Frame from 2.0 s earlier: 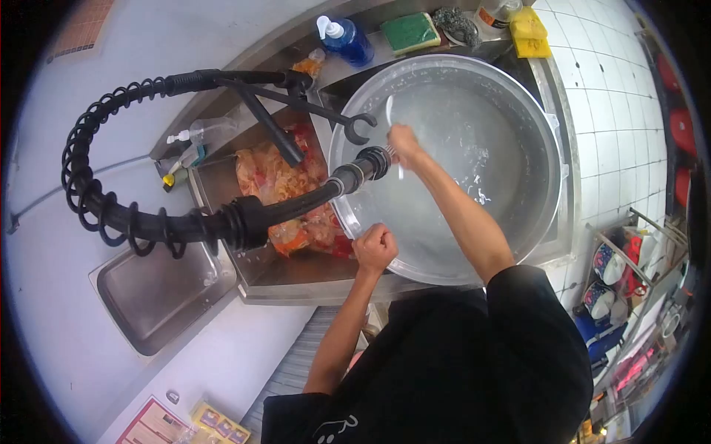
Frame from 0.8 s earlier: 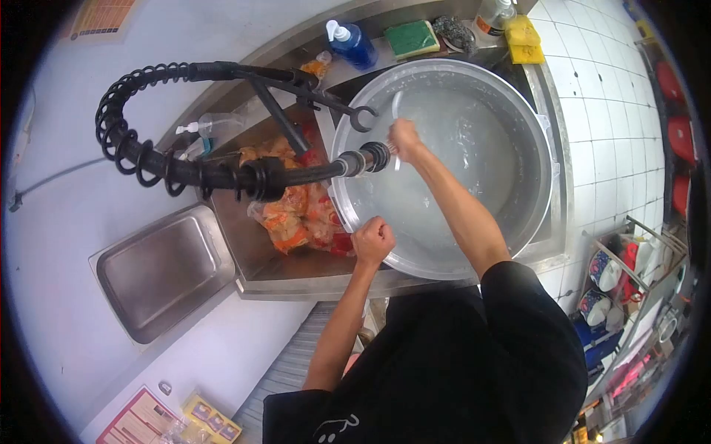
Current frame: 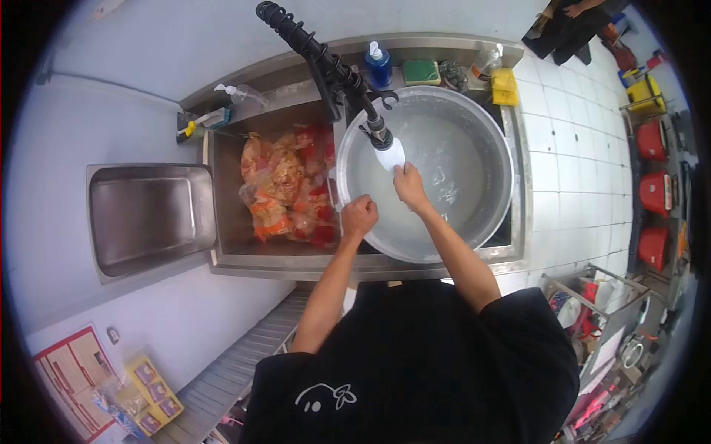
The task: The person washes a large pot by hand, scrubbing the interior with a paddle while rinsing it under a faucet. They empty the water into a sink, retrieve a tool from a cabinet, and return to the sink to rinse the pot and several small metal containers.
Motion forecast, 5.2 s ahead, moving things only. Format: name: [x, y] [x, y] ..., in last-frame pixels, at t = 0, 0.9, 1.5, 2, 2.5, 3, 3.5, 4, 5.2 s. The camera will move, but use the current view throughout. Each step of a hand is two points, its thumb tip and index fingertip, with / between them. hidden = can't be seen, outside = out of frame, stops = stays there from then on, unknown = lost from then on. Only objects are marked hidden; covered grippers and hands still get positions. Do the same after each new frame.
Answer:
white plastic rice paddle: [392, 159] [447, 203] [534, 177] [477, 178] [459, 223] [479, 184] [441, 236] [446, 229] [382, 190]
left hand: [369, 199]/[368, 201] [342, 103]/[338, 99] [323, 163]/[323, 162] [342, 166]/[329, 166] [339, 168]/[325, 171] [343, 171]/[327, 173] [340, 166]/[325, 168] [341, 167]/[325, 170] [346, 165]/[329, 171]
right hand: [397, 165]/[399, 169] [450, 218]/[454, 210] [526, 182]/[522, 183] [484, 179]/[487, 173] [467, 224]/[472, 222] [486, 188]/[490, 187] [449, 233]/[454, 235] [450, 220]/[459, 222] [391, 197]/[395, 200]

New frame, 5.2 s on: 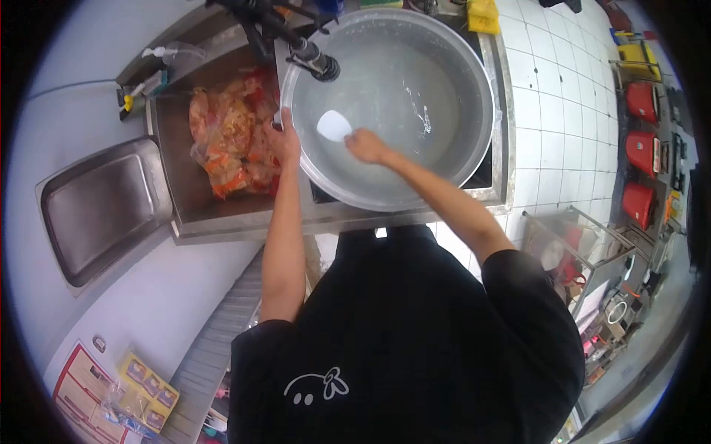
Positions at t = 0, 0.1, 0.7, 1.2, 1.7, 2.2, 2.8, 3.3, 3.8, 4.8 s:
large aluminum pot: [387, 110] [388, 108] [393, 110] [392, 110] [410, 128] [488, 169] [536, 177] [543, 150] [555, 130] [410, 118]
white plastic rice paddle: [338, 129] [334, 111] [510, 86] [504, 66] [549, 45] hidden hidden hidden hidden [595, 71]
left hand: [289, 107]/[273, 116] [288, 105]/[270, 115] [288, 108]/[271, 122] [281, 108]/[267, 126] [272, 139]/[264, 141] [365, 165]/[363, 175] [413, 148]/[408, 165] [436, 132]/[439, 148] [460, 117]/[482, 134] [259, 105]/[269, 112]
right hand: [348, 136]/[354, 139] [342, 132]/[346, 131] [505, 90]/[499, 99] [500, 76]/[498, 82] [551, 66]/[553, 75] [641, 81]/[637, 79] unknown

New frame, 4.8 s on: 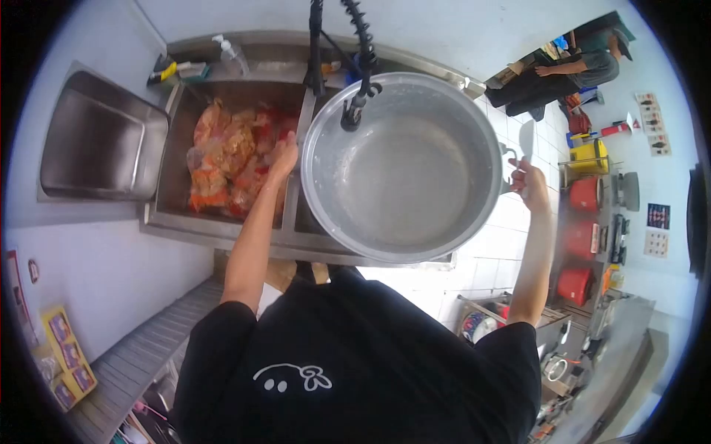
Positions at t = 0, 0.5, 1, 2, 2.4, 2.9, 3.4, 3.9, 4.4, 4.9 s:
large aluminum pot: [402, 168] [383, 170] [380, 167] [377, 165] [377, 165] [384, 165] [373, 169] stops
white plastic rice paddle: [527, 149] [475, 164] [467, 166] [471, 186] [406, 183] [348, 184] [317, 170] [329, 144] [351, 132] [399, 154]
left hand: [292, 129]/[290, 139] [285, 147]/[283, 148] [285, 147]/[282, 145] [328, 103]/[327, 96] [357, 127]/[356, 133] [321, 140]/[315, 129] [310, 143]/[304, 134] stops
right hand: [524, 156]/[510, 160] [470, 170]/[465, 178] [461, 175]/[459, 184] [465, 189]/[457, 192] [410, 194]/[410, 196] [354, 189]/[356, 196] [324, 176]/[323, 183] [330, 170]/[326, 175] [348, 137]/[340, 142] [395, 158]/[390, 166]

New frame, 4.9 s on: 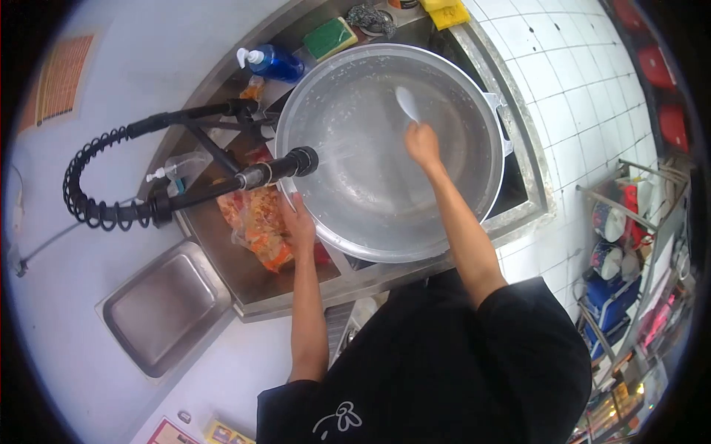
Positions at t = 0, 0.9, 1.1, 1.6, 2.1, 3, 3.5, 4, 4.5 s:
white plastic rice paddle: [410, 109] [383, 95] [334, 153] [406, 177] [420, 171] [425, 137] [341, 91] [334, 123] [362, 117]
black spring faucet sprayer: [283, 168] [283, 168] [283, 168] [283, 168] [314, 96] [295, 107] [302, 162] [276, 159] [270, 140]
left hand: [297, 192]/[287, 184] [291, 195]/[280, 183] [292, 195]/[282, 183] [309, 178]/[276, 162] [335, 93]/[314, 78] [316, 99]/[293, 89] [320, 161]/[301, 144] [293, 158]/[276, 145] [288, 136]/[270, 125]
right hand: [408, 118]/[411, 128] [392, 108]/[391, 100] [349, 154]/[347, 152] [419, 181]/[421, 183] [434, 180]/[433, 180] [441, 154]/[443, 138] [368, 120]/[355, 88] [353, 141]/[340, 122] [366, 135]/[361, 120]

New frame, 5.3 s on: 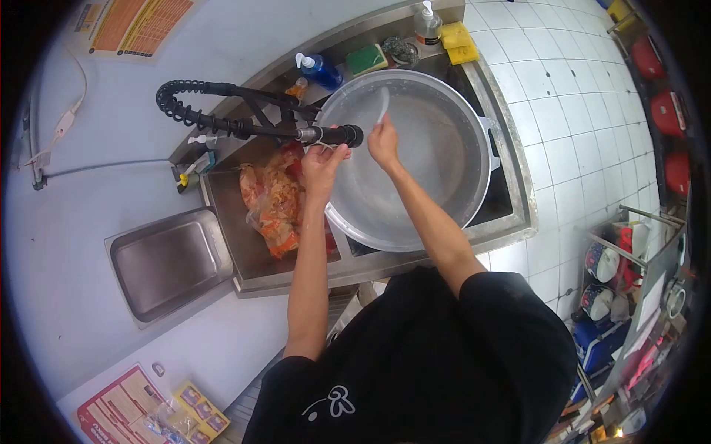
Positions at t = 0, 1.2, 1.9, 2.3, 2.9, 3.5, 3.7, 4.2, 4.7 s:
white plastic rice paddle: [383, 109] [446, 187] [412, 227] [404, 223] [366, 202] [341, 184] [342, 178] [351, 168] [397, 186]
black spring faucet sprayer: [337, 135] [320, 148] stops
left hand: [345, 144]/[336, 126] [312, 184]/[301, 168] [311, 182]/[300, 168] [312, 182]/[303, 167] [315, 180]/[308, 167] [319, 180]/[310, 170] [321, 175]/[311, 165] [322, 175]/[309, 168] [317, 179]/[306, 169]
right hand: [377, 122]/[382, 110] [453, 182]/[455, 177] [418, 225]/[424, 222] [406, 218]/[410, 215] [371, 206]/[369, 205] [347, 192]/[344, 185] [346, 182]/[344, 182] [357, 181]/[356, 170] [414, 190]/[398, 179]

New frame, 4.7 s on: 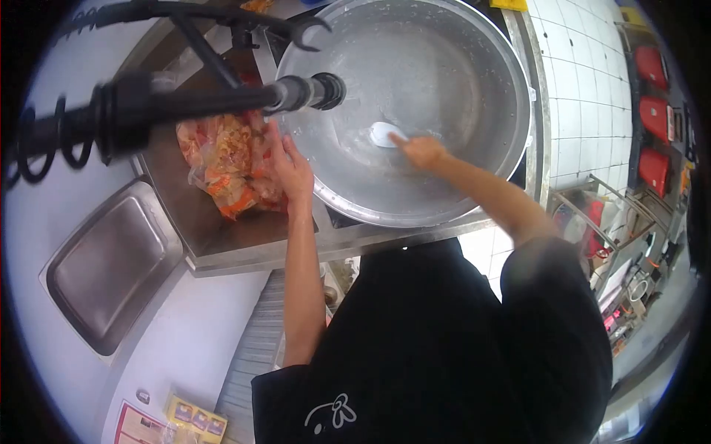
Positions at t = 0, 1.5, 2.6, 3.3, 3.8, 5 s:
white plastic rice paddle: [388, 135] [364, 145] [434, 66] [401, 126] [422, 56] [368, 26]
right hand: [408, 142]/[390, 127] [386, 165]/[369, 144] [430, 92]/[441, 70] [397, 145]/[408, 124] [415, 63]/[426, 53] [375, 33]/[370, 28]

